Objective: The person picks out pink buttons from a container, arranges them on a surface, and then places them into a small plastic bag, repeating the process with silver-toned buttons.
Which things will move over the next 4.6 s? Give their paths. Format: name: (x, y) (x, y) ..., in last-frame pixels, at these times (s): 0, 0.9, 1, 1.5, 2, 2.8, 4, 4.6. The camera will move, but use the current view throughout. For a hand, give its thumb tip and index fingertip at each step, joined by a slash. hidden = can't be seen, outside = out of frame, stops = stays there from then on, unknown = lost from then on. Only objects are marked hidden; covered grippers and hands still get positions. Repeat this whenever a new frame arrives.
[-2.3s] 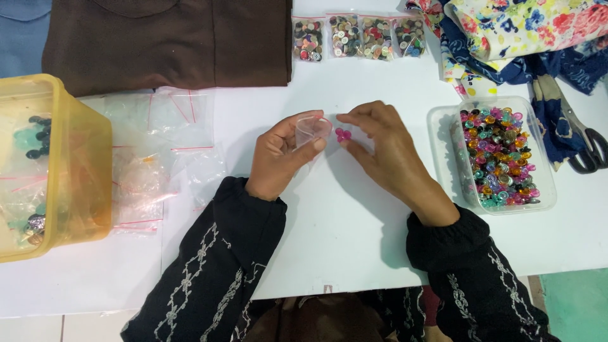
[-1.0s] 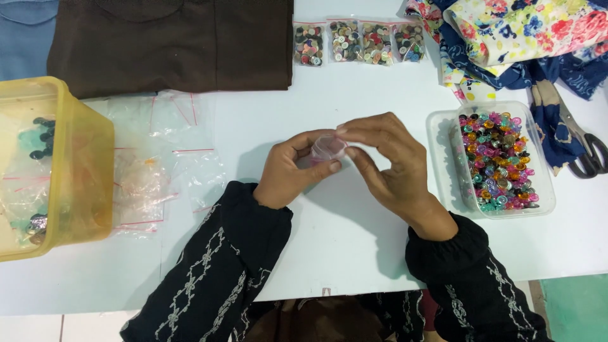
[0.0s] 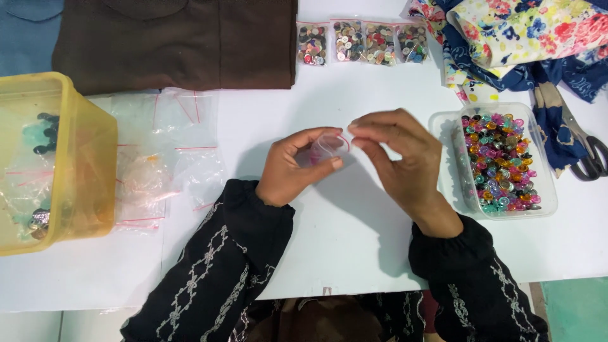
small clear zip bag: (328, 149) (323, 157) (326, 152) (328, 145) (330, 148) (330, 150) (339, 169) (330, 145)
bunch of pink buttons: (321, 158) (322, 168) (322, 167) (326, 162) (329, 158) (328, 160) (341, 151) (342, 145)
left hand: (343, 162)/(338, 131) (325, 144)/(350, 147) (340, 156)/(347, 144) (341, 154)/(335, 134) (330, 146)/(327, 139) (330, 145)/(329, 143) (319, 137)/(323, 117) (308, 142)/(313, 117)
right hand: (350, 136)/(348, 129) (336, 146)/(336, 136) (341, 141)/(341, 134) (344, 138)/(347, 134) (335, 148)/(337, 142) (338, 146)/(337, 144) (348, 156)/(348, 146) (357, 142)/(352, 140)

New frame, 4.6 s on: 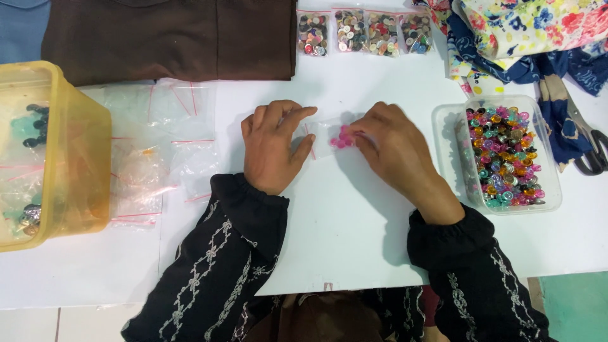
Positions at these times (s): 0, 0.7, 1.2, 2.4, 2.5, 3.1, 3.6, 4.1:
small clear zip bag: (330, 140) (330, 134) (328, 132) (342, 115) (343, 120) (331, 113) (333, 134) (338, 129)
bunch of pink buttons: (342, 139) (340, 146) (338, 144) (325, 129) (323, 129) (313, 122) (325, 141) (331, 137)
left hand: (307, 136)/(313, 111) (297, 129)/(303, 102) (306, 132)/(312, 114) (322, 133)/(319, 125) (321, 131)/(318, 122) (308, 126)/(310, 100) (308, 131)/(305, 91) (329, 149)/(326, 103)
right hand: (357, 136)/(352, 134) (353, 136)/(348, 132) (351, 141)/(341, 141) (331, 143)/(344, 103) (330, 146)/(340, 108) (354, 116)/(340, 114) (334, 138)/(326, 129) (336, 139)/(337, 120)

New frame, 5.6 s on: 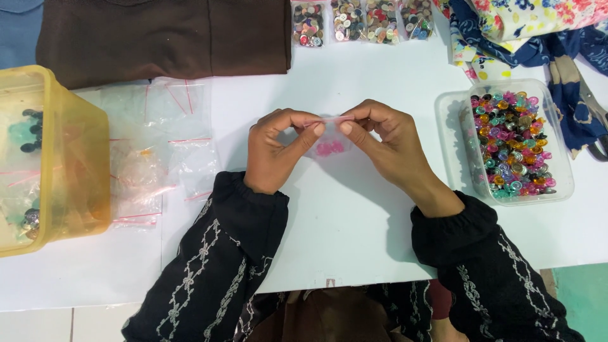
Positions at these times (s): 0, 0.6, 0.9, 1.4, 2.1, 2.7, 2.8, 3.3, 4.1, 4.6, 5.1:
small clear zip bag: (331, 137) (330, 139) (327, 134) (332, 133) (317, 130) (310, 165) (300, 174) outside outside (44, 275) hidden
bunch of pink buttons: (330, 148) (328, 147) (325, 143) (331, 153) (315, 151) (305, 185) (294, 196) outside outside (45, 279) hidden
left hand: (323, 126)/(323, 124) (324, 128)/(324, 127) (316, 121)/(317, 123) (330, 137)/(330, 134) (315, 135)/(314, 115) (319, 146)/(314, 125) (311, 153)/(307, 131) (3, 217)/outside (9, 212)/(25, 192) (240, 179)/(239, 153) (483, 134)/(508, 119)
right hand: (340, 125)/(337, 122) (341, 127)/(339, 125) (346, 120)/(341, 120) (355, 109)/(346, 110) (327, 128)/(332, 125) (333, 140)/(330, 138) (328, 148)/(325, 144) (55, 189)/(56, 152) (56, 223)/(21, 196) (302, 224)/(288, 193) (549, 135)/(538, 121)

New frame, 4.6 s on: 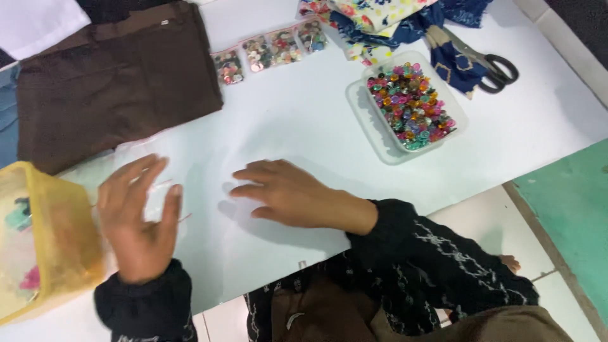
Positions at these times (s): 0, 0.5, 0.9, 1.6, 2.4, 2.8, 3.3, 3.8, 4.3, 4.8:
left hand: (173, 183)/(166, 163) (382, 100)/(394, 82) (394, 96)/(397, 92) (393, 114)/(402, 111) (418, 105)/(412, 99) (405, 93)/(411, 90) (269, 141)/(271, 134) (312, 124)/(317, 110) (377, 94)/(382, 107) (396, 105)/(406, 101)
right hand: (254, 215)/(232, 192) (424, 83)/(411, 76) (433, 111)/(421, 104) (416, 94)/(411, 99) (426, 115)/(417, 109) (426, 99)/(422, 92) (296, 164)/(289, 169) (385, 110)/(373, 105) (406, 126)/(399, 114) (423, 101)/(417, 100)

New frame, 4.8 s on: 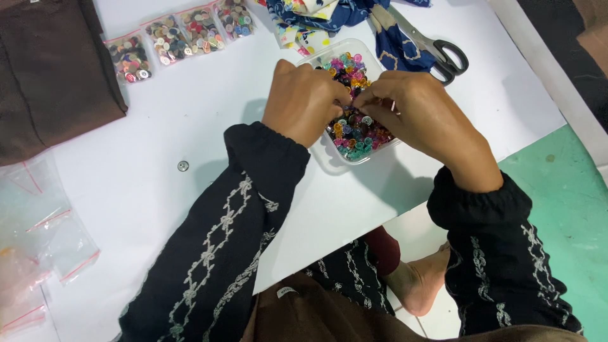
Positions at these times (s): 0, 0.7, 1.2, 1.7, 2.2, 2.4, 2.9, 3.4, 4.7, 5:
silver button: hidden hidden hidden (258, 124) (172, 167) stops
silver button: hidden hidden (349, 118) (269, 128) (174, 177) stops
silver button: hidden hidden hidden hidden (155, 176) (144, 181) (149, 147) stops
left hand: (339, 106)/(349, 102) (331, 101)/(335, 120) (338, 110)/(342, 113) (271, 131)/(267, 127) (179, 180)/(170, 158) (180, 182)/(162, 151) (178, 180)/(164, 153) stops
right hand: (362, 109)/(357, 107) (379, 110)/(380, 125) (373, 115)/(371, 117) (315, 130)/(312, 129) (202, 167)/(195, 166) (201, 167)/(194, 166) (208, 156)/(205, 156) (197, 156)/(186, 154) (204, 143)/(196, 145) (202, 183)/(192, 168)

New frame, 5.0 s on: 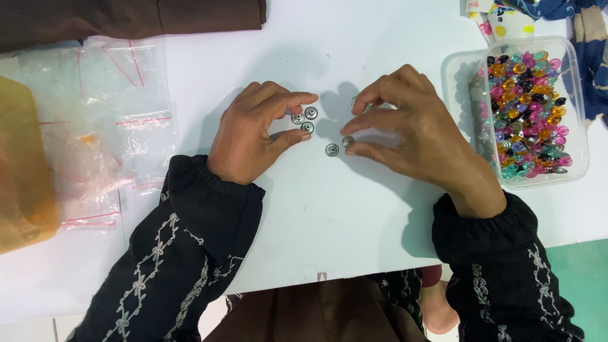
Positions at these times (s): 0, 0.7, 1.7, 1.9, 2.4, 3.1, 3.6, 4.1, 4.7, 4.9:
silver button: (297, 118) (297, 118) (297, 118) (296, 116) (330, 101) (320, 106) (320, 106) (320, 106) hidden hidden
silver button: (332, 150) (332, 150) (349, 114) (350, 114) (350, 114) (339, 113) (340, 117) stops
silver button: (348, 142) hidden hidden (362, 109) (362, 109) (356, 111) stops
silver button: (311, 113) (311, 113) (343, 102) (345, 98) (345, 98) (338, 104) (337, 105) (337, 102) (337, 102) hidden
left hand: (310, 134)/(311, 101) (308, 129)/(312, 100) (308, 133)/(311, 89) (308, 121)/(316, 94) (356, 129)/(356, 78) (340, 120)/(342, 92) (337, 117)/(337, 102) (341, 121)/(346, 98) (342, 118)/(343, 117) (339, 120)/(342, 104)
right hand: (343, 149)/(343, 129) (329, 159)/(326, 139) (347, 119)/(340, 93) (360, 123)/(354, 80) (366, 115)/(356, 85) (360, 114)/(348, 98) (361, 113)/(352, 100) (362, 115)/(353, 91) (354, 118)/(354, 110) (359, 110)/(355, 97)

